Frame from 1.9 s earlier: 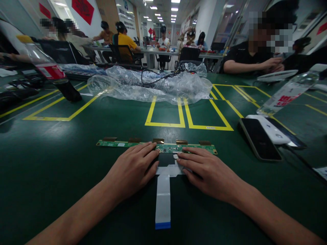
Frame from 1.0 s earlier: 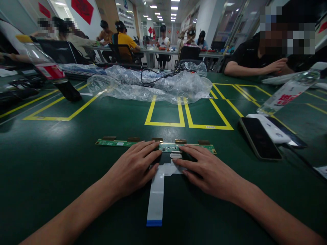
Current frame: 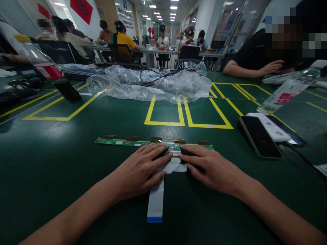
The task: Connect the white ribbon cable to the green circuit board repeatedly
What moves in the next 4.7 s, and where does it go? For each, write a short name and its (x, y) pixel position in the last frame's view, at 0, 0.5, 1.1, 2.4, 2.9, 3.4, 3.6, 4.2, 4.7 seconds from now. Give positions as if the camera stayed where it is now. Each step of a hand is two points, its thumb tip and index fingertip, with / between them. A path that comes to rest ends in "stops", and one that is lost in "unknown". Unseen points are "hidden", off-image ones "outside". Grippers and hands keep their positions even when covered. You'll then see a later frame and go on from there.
long green circuit board: (155, 144) (153, 142) (153, 144) hidden hidden (36, 129) stops
white ribbon cable with blue tip: (157, 184) (158, 184) (157, 182) hidden hidden (74, 168) (116, 171) (158, 184) (157, 181)

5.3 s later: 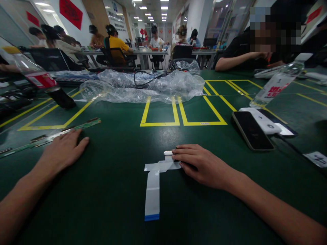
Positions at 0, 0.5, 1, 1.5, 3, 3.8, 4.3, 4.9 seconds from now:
long green circuit board: (47, 140) (117, 140) (144, 143) (142, 145) stops
left hand: (90, 138)/(84, 132) (154, 154)/(153, 135) (165, 163)/(171, 147) (159, 166)/(163, 148) (162, 169)/(167, 150) (155, 169)/(166, 156) stops
right hand: (184, 166)/(170, 159) (183, 166)/(170, 159) (182, 165)/(170, 160) (180, 168)/(168, 159) (184, 158)/(172, 152) (184, 162)/(170, 154) (184, 163)/(170, 154) (186, 161)/(172, 153)

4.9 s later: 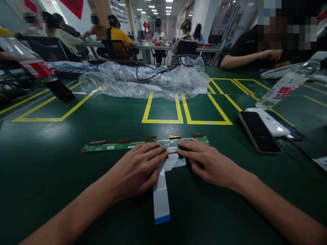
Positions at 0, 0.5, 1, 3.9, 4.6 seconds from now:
long green circuit board: (146, 145) (146, 144) (147, 145) (10, 140) (10, 140)
white ribbon cable with blue tip: (160, 182) (158, 180) (158, 181) (41, 187) (153, 180)
left hand: (159, 169)/(170, 154) (159, 167)/(170, 153) (161, 163)/(169, 152) (68, 160)/(80, 150) (166, 162)/(173, 153)
right hand: (191, 161)/(176, 152) (194, 160)/(176, 152) (192, 159)/(176, 152) (191, 162)/(176, 156) (185, 168)/(170, 157)

